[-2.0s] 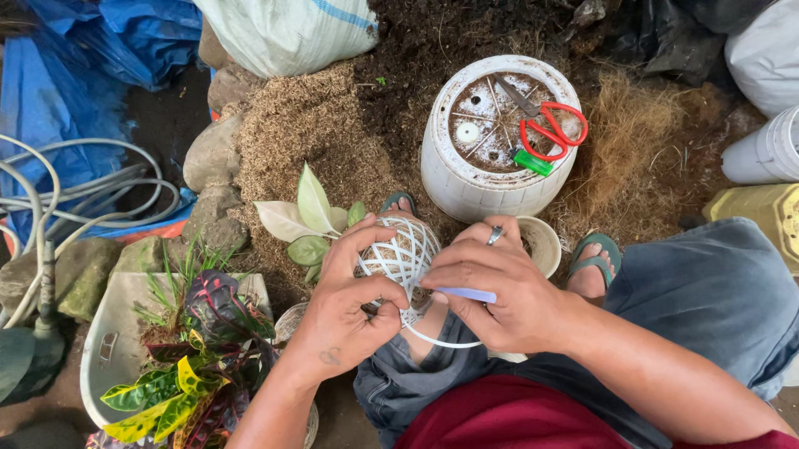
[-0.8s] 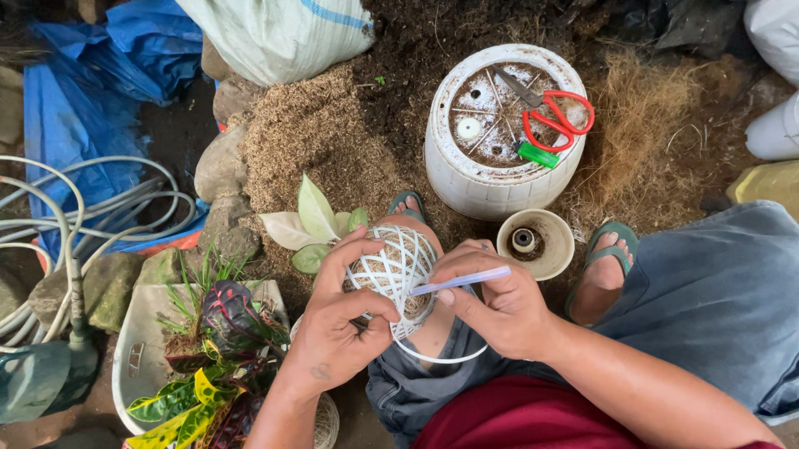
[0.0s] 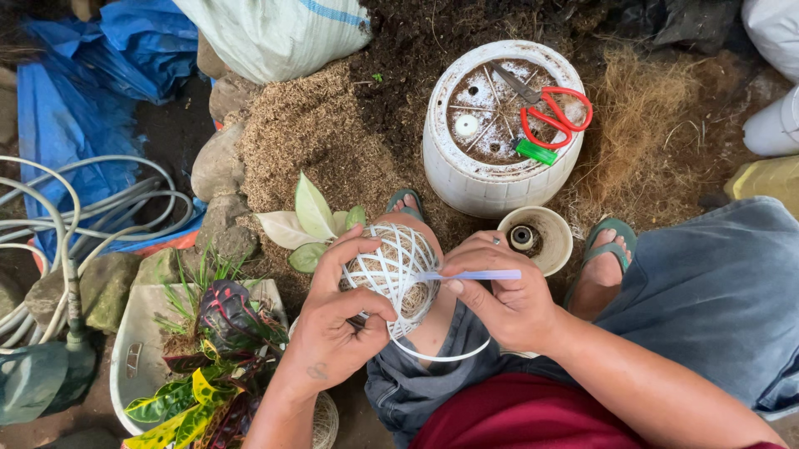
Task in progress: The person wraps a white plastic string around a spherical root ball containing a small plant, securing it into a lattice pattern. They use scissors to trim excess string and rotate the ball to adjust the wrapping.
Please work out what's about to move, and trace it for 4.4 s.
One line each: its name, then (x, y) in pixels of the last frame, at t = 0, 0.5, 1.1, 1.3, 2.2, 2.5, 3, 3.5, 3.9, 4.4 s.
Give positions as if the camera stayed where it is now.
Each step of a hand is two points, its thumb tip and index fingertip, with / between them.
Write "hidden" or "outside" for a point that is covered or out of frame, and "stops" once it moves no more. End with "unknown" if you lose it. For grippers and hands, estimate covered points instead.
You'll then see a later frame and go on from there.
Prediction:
white plastic string: (444, 359) (441, 358) (438, 358) (437, 356) (460, 348) (460, 353) (459, 357) (445, 295) (450, 307) (450, 278)
translucent glue stick: (471, 276) (466, 283) (469, 292) (475, 291) (513, 118) (520, 139) (529, 162) stops
left hand: (377, 320)/(388, 315) (377, 321)/(389, 314) (377, 322)/(387, 314) (376, 322)/(386, 314) (376, 317)/(386, 310) (377, 323)/(385, 317) (385, 325)/(391, 319) (406, 323)/(411, 285) (428, 328)/(414, 289) (419, 333)/(414, 297)
right hand: (451, 285)/(445, 273) (445, 291)/(441, 276) (446, 297)/(437, 284) (453, 290)/(439, 278) (505, 150)/(529, 158) (512, 179)/(536, 183) (461, 255)/(472, 255) (446, 300)/(462, 289) (461, 312)/(479, 309) (451, 283)/(465, 279)

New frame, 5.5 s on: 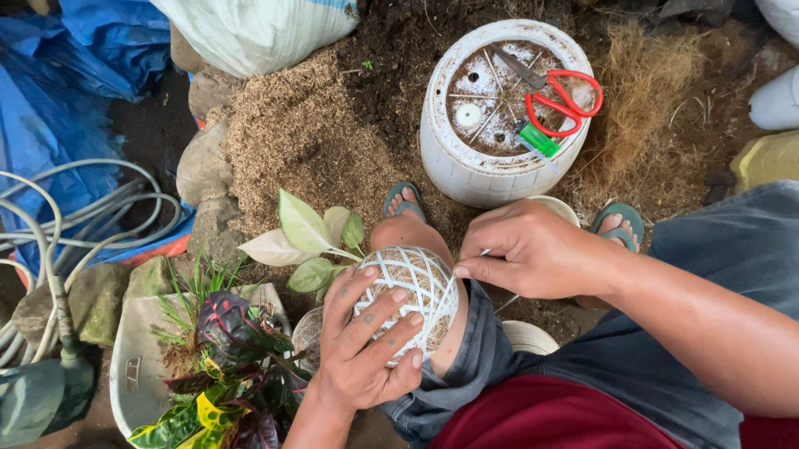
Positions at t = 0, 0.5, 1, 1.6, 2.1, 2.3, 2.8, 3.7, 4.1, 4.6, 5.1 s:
string-wrapped root ball with leafy plant: (403, 301) (404, 301) (396, 305) (403, 293) (385, 288) (380, 300) (380, 313) (363, 343) (370, 340) (368, 343) (385, 324)
white plastic string: (454, 274) (454, 260) (436, 252) (512, 274) (499, 277) (496, 283) (442, 289) (428, 336) (437, 303) (419, 296) (438, 303)
left hand: (418, 346)/(418, 318) (417, 347)/(416, 319) (426, 359)/(407, 315) (385, 358)/(384, 297) (369, 350)/(352, 278) (360, 363)/(339, 284) (402, 372)/(338, 286) (415, 367)/(332, 325) (414, 370)/(329, 325) (408, 374)/(315, 330) (432, 360)/(338, 291)
right hand: (462, 274)/(469, 268) (458, 259)/(463, 253) (436, 260)/(424, 244) (458, 252)/(445, 244) (436, 248)/(430, 249) (429, 257)/(423, 255) (414, 313)/(417, 271) (447, 338)/(457, 324) (417, 312)/(426, 309) (409, 314)/(410, 308) (415, 321)/(442, 306)

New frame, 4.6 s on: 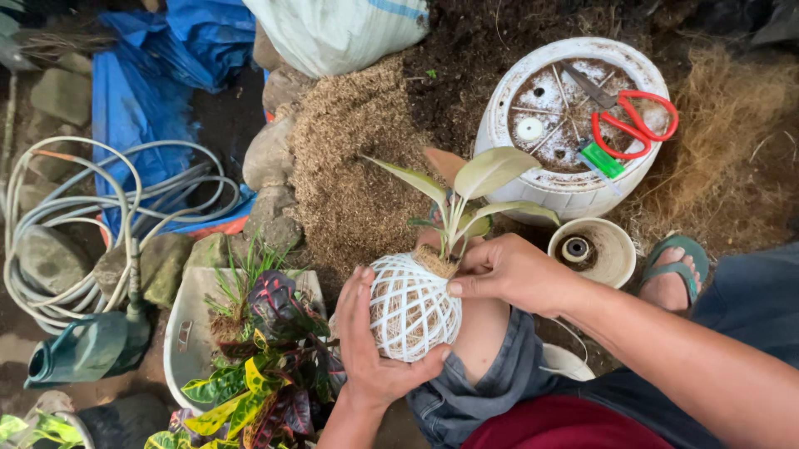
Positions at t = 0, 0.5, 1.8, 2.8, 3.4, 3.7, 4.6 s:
string-wrapped root ball with leafy plant: (409, 307) (427, 293) (412, 301) (414, 300) (421, 309) (423, 306) (417, 309)
white plastic string: (461, 274) (481, 280) (522, 317) (461, 275) (504, 315) (509, 317) (506, 329)
left hand: (444, 344)/(362, 286) (470, 333)/(387, 254) (418, 321)/(382, 264) (409, 333)/(377, 280) (404, 321)/(380, 256) (437, 333)/(387, 264) (437, 331)/(405, 285)
right hand: (449, 289)/(450, 286) (456, 294)/(484, 285) (434, 287)/(413, 267) (440, 293)/(437, 286) (451, 280)/(441, 265) (450, 282)/(441, 268) (438, 292)/(419, 268)

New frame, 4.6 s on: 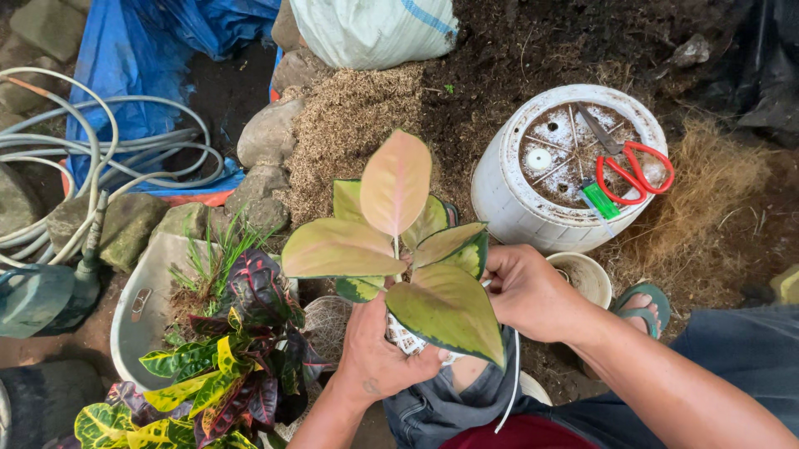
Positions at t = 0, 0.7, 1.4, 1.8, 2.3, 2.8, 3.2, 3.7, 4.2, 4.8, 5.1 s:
string-wrapped root ball with leafy plant: (428, 319) (420, 315) (421, 316) (426, 305) (433, 307) (436, 303) (421, 303) (435, 307) (432, 309) (425, 294) (444, 290)
white plastic string: (517, 354) (523, 358) (526, 356) (447, 370) (433, 383) (443, 389) (461, 423) (482, 432) (478, 429) (467, 418) (492, 405)
green lighter: (599, 200) (599, 200) (599, 200) (599, 200) (599, 200) (599, 200) (599, 200) (597, 185) (604, 185) (614, 184) (674, 199)
left hand: (446, 345)/(420, 293) (431, 336)/(424, 306) (427, 335)/(400, 269) (444, 344)/(391, 269) (435, 326)/(387, 259) (424, 323)/(428, 301) (374, 300)/(383, 266) (435, 330)/(441, 315) (431, 329)/(437, 311) (416, 321)/(421, 310) (439, 309)/(447, 296)
right hand: (453, 306)/(435, 278) (440, 311)/(422, 293) (448, 297)/(472, 301) (456, 407)/(451, 380) (439, 425)/(447, 419) (452, 419)/(461, 414) (549, 343)/(538, 342) (595, 193)/(611, 187) (607, 194)/(611, 183) (619, 182)/(629, 159) (685, 199)/(672, 176)

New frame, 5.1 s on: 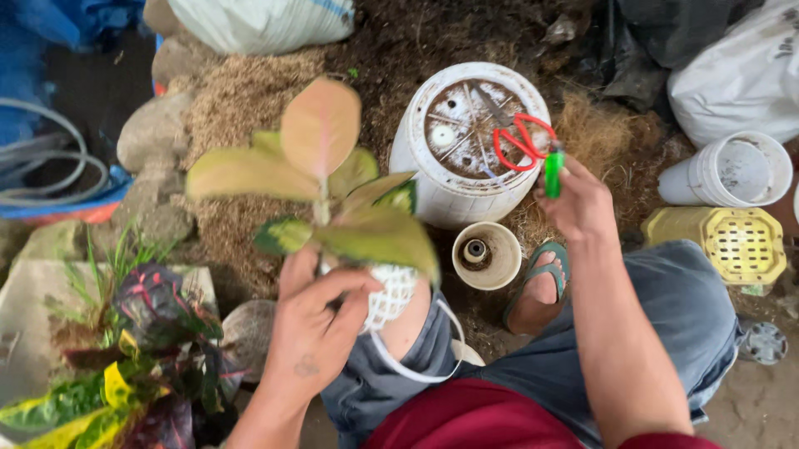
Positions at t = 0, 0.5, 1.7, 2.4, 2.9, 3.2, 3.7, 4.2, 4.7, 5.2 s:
string-wrapped root ball with leafy plant: (365, 276) (392, 273) (399, 269) stops
white plastic string: (423, 378) (456, 357) (463, 362) stops
green lighter: (553, 173) (524, 233) (513, 222) stops
left hand: (362, 295)/(368, 282) (401, 282)/(411, 271) (403, 287)/(413, 276) (401, 290)/(412, 277) stops
right hand: (561, 172)/(549, 154) (545, 209)/(518, 224) (523, 206)/(508, 216) (524, 206)/(511, 215) (524, 206)/(508, 217) (526, 205)/(507, 216) (527, 205)/(507, 217) (521, 205)/(506, 217) stops

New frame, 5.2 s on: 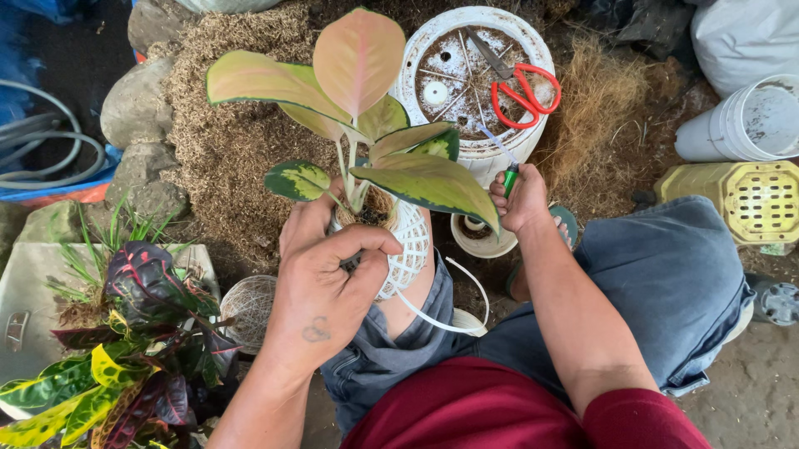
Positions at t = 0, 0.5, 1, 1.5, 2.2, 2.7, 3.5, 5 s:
string-wrapped root ball with leafy plant: (378, 241) (378, 240) (378, 241) (377, 241) (375, 245) (364, 256) (359, 260) (355, 263)
white plastic string: (449, 328) (449, 329) (449, 328) (448, 329) (447, 330) (444, 338) (435, 349) (419, 359)
translucent glue stick: (497, 142) (497, 142) (497, 142) (497, 142) (497, 142) (497, 142) (473, 117) (418, 241)
green lighter: (509, 181) (509, 180) (509, 182) (509, 183) (542, 174) (499, 112) stops
left hand: (378, 259)/(391, 243) (380, 259)/(391, 245) (378, 260)/(390, 244) (379, 259)/(390, 245) (373, 261)/(385, 246) (361, 273)/(374, 256) (351, 273)/(364, 263) (340, 275)/(356, 269)
right hand: (519, 164)/(504, 180) (519, 163)/(504, 179) (519, 164)/(504, 179) (518, 165)/(502, 180) (564, 155)/(545, 162) (510, 117)/(508, 110) (475, 144)/(484, 144) (392, 254)/(389, 239)

